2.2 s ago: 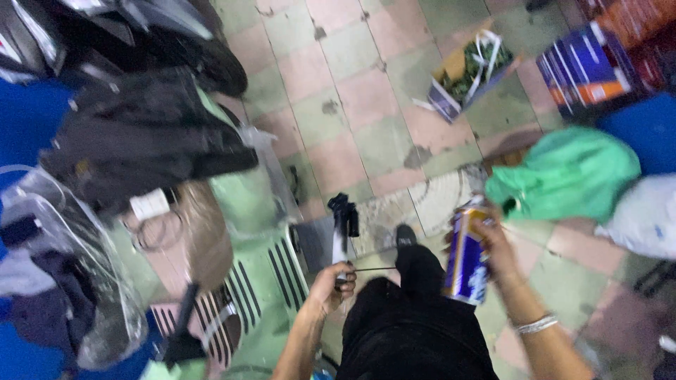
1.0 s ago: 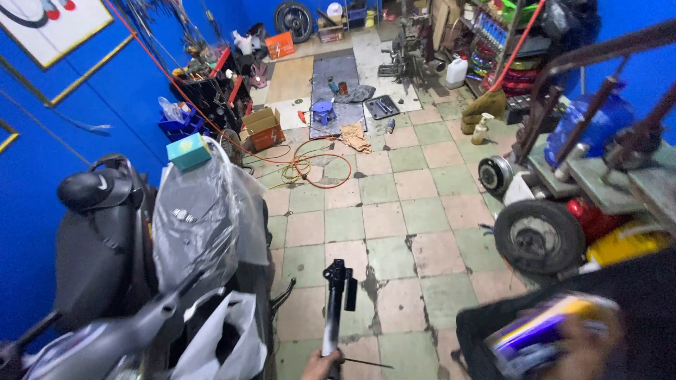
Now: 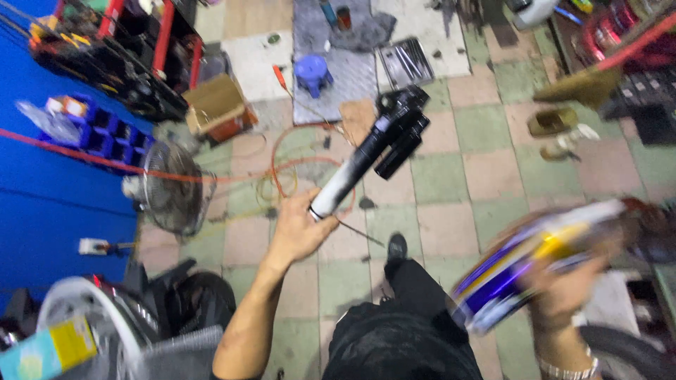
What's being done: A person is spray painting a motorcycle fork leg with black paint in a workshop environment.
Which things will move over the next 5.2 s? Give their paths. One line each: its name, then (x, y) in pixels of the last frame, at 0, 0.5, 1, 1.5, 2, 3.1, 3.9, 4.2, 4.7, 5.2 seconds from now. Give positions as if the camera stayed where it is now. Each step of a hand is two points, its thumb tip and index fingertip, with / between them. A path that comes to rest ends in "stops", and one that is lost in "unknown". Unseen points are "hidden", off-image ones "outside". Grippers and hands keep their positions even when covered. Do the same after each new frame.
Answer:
black and white motorcycle fork leg: (364, 156) (320, 14) outside outside outside outside outside outside outside outside
purple and gold spray paint can: (533, 264) (451, 24) outside outside outside outside (418, 1) outside outside outside
left hand: (338, 217)/(324, 212) (272, 45)/(259, 36) outside outside outside outside outside outside outside outside
right hand: (611, 244)/(557, 225) (453, 21)/outside outside outside outside outside (420, 2)/outside outside outside outside

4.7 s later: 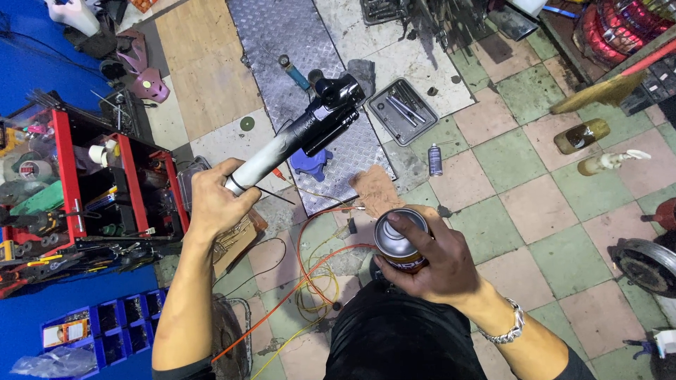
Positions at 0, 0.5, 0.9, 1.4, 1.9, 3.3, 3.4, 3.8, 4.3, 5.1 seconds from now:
black and white motorcycle fork leg: (293, 137) (294, 135) (289, 138) (295, 138) (295, 133) (307, 134) (304, 135) (305, 141) (335, 191) (292, 107)
purple and gold spray paint can: (401, 243) (383, 250) (445, 200) (417, 214) (379, 233) (433, 206) (437, 204) (455, 180) (436, 213) (398, 190)
left hand: (251, 188)/(249, 174) (252, 191)/(250, 182) (251, 195)/(250, 183) (258, 193)/(256, 179) (257, 190)/(252, 175) (283, 206)/(279, 202) (284, 208)/(281, 203) (283, 205)/(288, 202) (332, 237)/(329, 229) (271, 154)/(263, 141)
right hand: (380, 257)/(388, 216) (367, 268)/(365, 231) (416, 188)/(463, 148) (383, 224)/(411, 177) (360, 251)/(364, 205) (391, 199)/(433, 160) (400, 197)/(444, 150) (428, 169)/(481, 120) (410, 203)/(442, 157) (367, 189)/(392, 137)

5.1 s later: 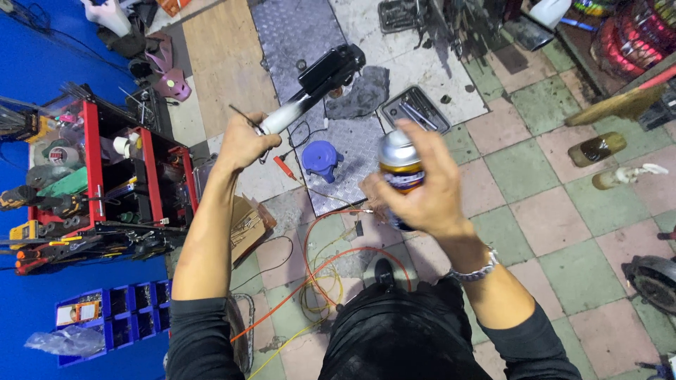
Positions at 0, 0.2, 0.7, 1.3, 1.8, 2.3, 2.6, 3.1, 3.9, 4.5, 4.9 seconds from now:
black and white motorcycle fork leg: (306, 100) (311, 89) (313, 86) (314, 78) (310, 76) (308, 76) (314, 76) (308, 81) (312, 90) (313, 108) (313, 124)
purple and gold spray paint can: (401, 174) (368, 170) (394, 145) (427, 122) (389, 135) (423, 134) (379, 167) (383, 144) (397, 158) (422, 170) (399, 191)
left hand: (284, 144)/(277, 132) (285, 134)/(278, 124) (280, 133)/(276, 123) (281, 126)/(270, 129) (283, 126)/(280, 114) (287, 136)/(287, 141) (290, 141)/(287, 141) (292, 141)/(295, 138) (289, 152)/(317, 151) (288, 170)/(319, 166) (292, 186)/(319, 181)
right hand: (372, 173)/(397, 123) (347, 180)/(356, 127) (362, 142)/(390, 90) (396, 103)/(432, 52) (368, 135)/(382, 81) (392, 125)/(438, 67) (358, 181)/(363, 127) (359, 146)/(379, 97) (365, 163)/(387, 105) (381, 166)/(433, 100) (359, 190)/(398, 112)

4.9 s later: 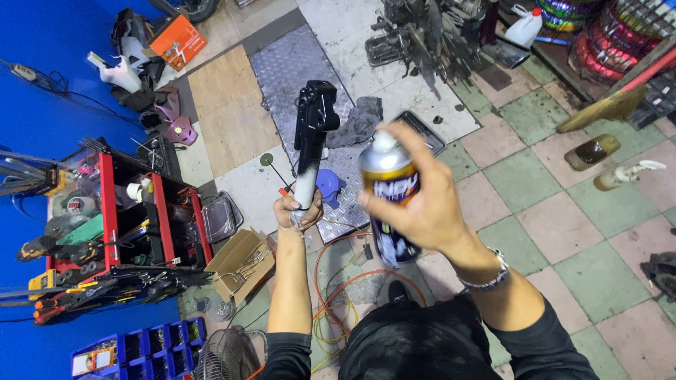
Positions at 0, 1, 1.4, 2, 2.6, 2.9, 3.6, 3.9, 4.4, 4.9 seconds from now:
black and white motorcycle fork leg: (311, 151) (308, 154) (309, 153) (312, 146) (310, 139) (320, 141) (416, 184) (530, 278) outside outside
purple and gold spray paint can: (390, 197) (379, 212) (397, 186) (375, 206) (424, 162) (389, 194) (483, 283) outside outside hidden
left hand: (295, 210)/(320, 203) (291, 200)/(294, 184) (295, 200)/(294, 186) (294, 190)/(289, 177) (287, 183)/(276, 169) (289, 177)/(277, 163) (361, 201)/(361, 186) (458, 278)/(469, 270) outside outside
right hand: (354, 201)/(380, 128) (361, 232)/(365, 184) (374, 189)/(386, 142) (359, 221)/(358, 178) (396, 153)/(424, 108) (368, 204)/(375, 158) (452, 283)/(483, 247) outside outside unknown

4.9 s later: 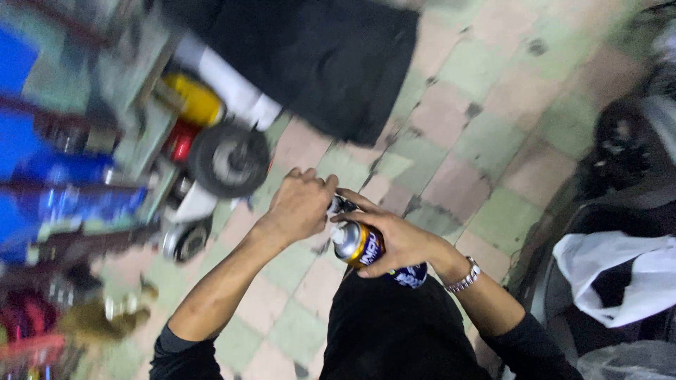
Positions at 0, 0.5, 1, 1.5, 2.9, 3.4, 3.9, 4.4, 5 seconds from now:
black and white motorcycle fork leg: (337, 205) outside outside outside outside outside outside outside outside
purple and gold spray paint can: (375, 251) outside outside outside outside outside outside outside outside
left hand: (323, 212)/(332, 183) outside outside outside outside outside outside outside outside
right hand: (357, 278)/(333, 218) outside outside outside outside outside outside outside outside

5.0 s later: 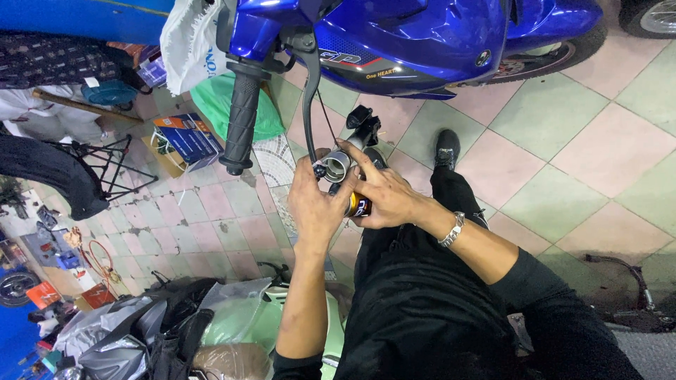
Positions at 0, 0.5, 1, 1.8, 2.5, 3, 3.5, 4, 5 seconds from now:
black and white motorcycle fork leg: (348, 152) (349, 149) (350, 150) (351, 152) (261, 252) hidden hidden hidden hidden
purple and gold spray paint can: (358, 205) (359, 203) (363, 203) (367, 204) (265, 300) (202, 330) (121, 309) (70, 304) outside
left hand: (356, 170)/(326, 157) (360, 169)/(329, 154) (365, 174)/(323, 150) (373, 178)/(321, 148) (259, 333)/(232, 289) (192, 345)/(190, 332) (115, 312)/(110, 314) (54, 311)/(57, 311) outside
right hand: (354, 217)/(341, 185) (356, 218)/(339, 184) (358, 220)/(341, 185) (361, 221)/(345, 183) (286, 310)/(265, 259) (222, 329)/(195, 311) (131, 303)/(117, 303) (83, 297)/(78, 293) outside

